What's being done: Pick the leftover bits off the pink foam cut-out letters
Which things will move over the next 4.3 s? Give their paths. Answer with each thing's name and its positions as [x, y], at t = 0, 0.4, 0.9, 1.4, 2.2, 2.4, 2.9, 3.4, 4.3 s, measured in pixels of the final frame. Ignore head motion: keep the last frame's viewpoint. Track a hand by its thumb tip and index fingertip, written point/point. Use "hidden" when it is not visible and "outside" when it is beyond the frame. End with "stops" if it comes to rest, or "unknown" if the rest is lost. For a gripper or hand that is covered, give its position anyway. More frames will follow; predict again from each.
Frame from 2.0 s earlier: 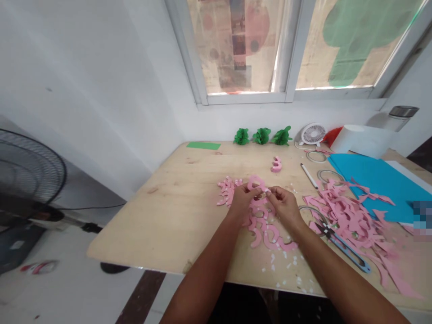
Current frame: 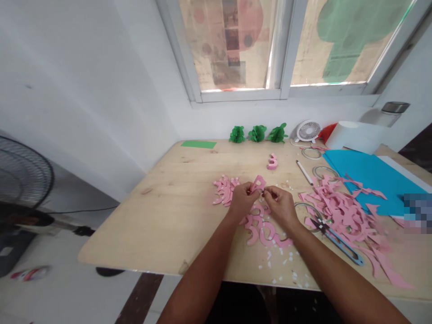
left hand: [261, 192]/[257, 197] [260, 190]/[258, 192] [259, 190]/[257, 191] [260, 190]/[258, 191] [256, 185]/[258, 183] [258, 186]/[256, 188] [260, 187]/[256, 191] [258, 186]/[255, 189] [251, 181]/[250, 187]
right hand: [266, 194]/[261, 196] [269, 191]/[266, 194] [271, 188]/[268, 193] [264, 191]/[262, 194] [264, 191]/[266, 194] [262, 193]/[263, 197] [260, 192]/[261, 198] [260, 192]/[262, 201] [258, 195]/[259, 204]

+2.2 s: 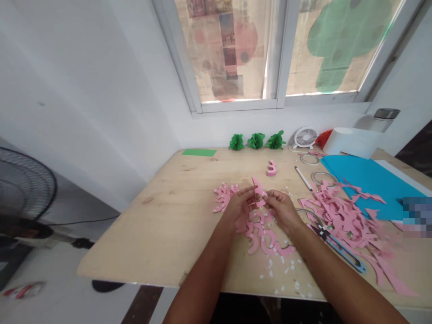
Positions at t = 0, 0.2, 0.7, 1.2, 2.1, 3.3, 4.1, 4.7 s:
left hand: [256, 192]/[257, 190] [257, 193]/[256, 195] [259, 194]/[255, 198] [258, 193]/[254, 196] [250, 188]/[249, 194] [254, 192]/[253, 195] [256, 192]/[253, 198] [255, 195]/[253, 199]
right hand: [263, 198]/[265, 200] [261, 200]/[263, 203] [260, 199]/[261, 205] [259, 199]/[261, 208] [257, 202]/[259, 211] [259, 200]/[261, 207] [257, 204]/[260, 210] [262, 198]/[261, 202]

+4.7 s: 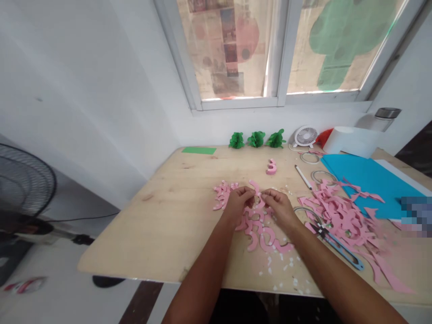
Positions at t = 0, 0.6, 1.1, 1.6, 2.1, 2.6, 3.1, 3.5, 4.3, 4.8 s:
pink foam number 3: [257, 193] [262, 190] [263, 191] [264, 191] [265, 190] [264, 192] [262, 189] [258, 191] [260, 205] [260, 206]
left hand: [255, 193]/[252, 197] [259, 196]/[262, 195] [259, 196]/[262, 198] [258, 197]/[262, 197] [258, 197]/[263, 197] [258, 196]/[262, 196] [253, 193]/[254, 195] [252, 188]/[254, 187] [255, 190]/[255, 195] [256, 192]/[255, 196]

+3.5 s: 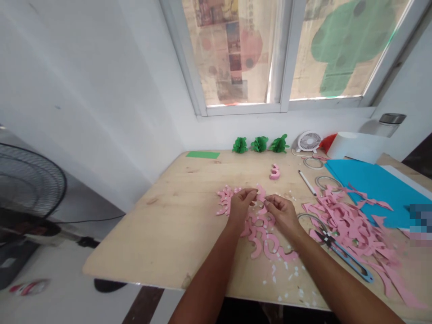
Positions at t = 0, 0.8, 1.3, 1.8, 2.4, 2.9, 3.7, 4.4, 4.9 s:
pink foam number 3: [261, 196] [263, 210] [263, 212] [263, 214] [267, 212] [266, 214] [265, 214] [265, 213] [269, 208]
left hand: [256, 193]/[258, 193] [259, 196]/[258, 200] [260, 197]/[259, 202] [261, 197]/[259, 203] [263, 201]/[267, 202] [262, 201]/[266, 202] [263, 200]/[263, 202] [260, 198]/[260, 200] [256, 197]/[259, 194]
right hand: [264, 202]/[263, 203] [264, 202]/[267, 209] [263, 203]/[263, 207] [263, 204]/[263, 208] [267, 200]/[268, 206] [267, 203]/[263, 204] [266, 203]/[263, 206] [265, 201]/[264, 204] [271, 196]/[270, 197]

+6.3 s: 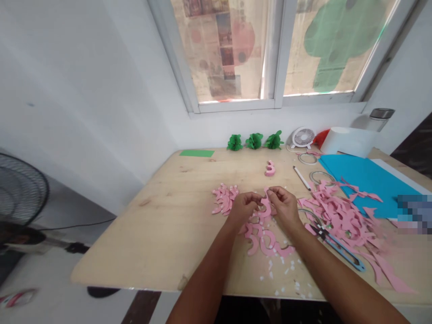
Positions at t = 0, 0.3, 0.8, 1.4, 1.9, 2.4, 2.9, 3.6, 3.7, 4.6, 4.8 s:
pink foam number 3: [265, 205] [266, 204] [257, 192] [263, 186] [264, 185] [267, 186] stops
left hand: [257, 207]/[264, 201] [264, 201]/[263, 206] [253, 191]/[253, 194] [259, 197]/[259, 200] [259, 197]/[258, 200] [258, 196]/[258, 197] [258, 199]/[263, 196] [261, 197]/[264, 197] [261, 196]/[264, 198] [258, 197]/[261, 197] [254, 195]/[255, 197]
right hand: [268, 193]/[267, 195] [269, 192]/[267, 194] [259, 200]/[262, 206] [262, 197]/[264, 201] stops

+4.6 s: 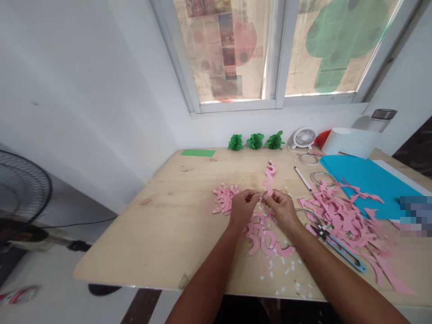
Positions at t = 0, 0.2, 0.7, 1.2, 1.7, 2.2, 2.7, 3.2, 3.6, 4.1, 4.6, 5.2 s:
pink foam number 3: [268, 186] [269, 186] [262, 188] [259, 191] [260, 192] [264, 188] [268, 185] [268, 187] [266, 189] [266, 188] stops
pink foam number 3: hidden hidden hidden hidden hidden hidden hidden hidden hidden hidden [254, 212] [254, 193]
left hand: [259, 197]/[261, 197] [255, 195]/[256, 197] [252, 190]/[255, 191] [255, 193]/[256, 196] [256, 194]/[257, 197] [247, 199]/[249, 199] [255, 220]/[256, 219] [256, 228]/[255, 228] [255, 232]/[255, 231] [244, 213]/[243, 214] [250, 217]/[250, 217] [245, 193]/[247, 194]
right hand: [264, 196]/[264, 200] [264, 195]/[264, 202] [259, 202]/[261, 208] [258, 201]/[260, 210] [260, 199]/[260, 203] [265, 196]/[262, 198] [269, 195]/[265, 199] [268, 196]/[265, 199] [267, 198]/[265, 203] [266, 197]/[265, 202] [268, 195]/[266, 200] [264, 195]/[261, 194]

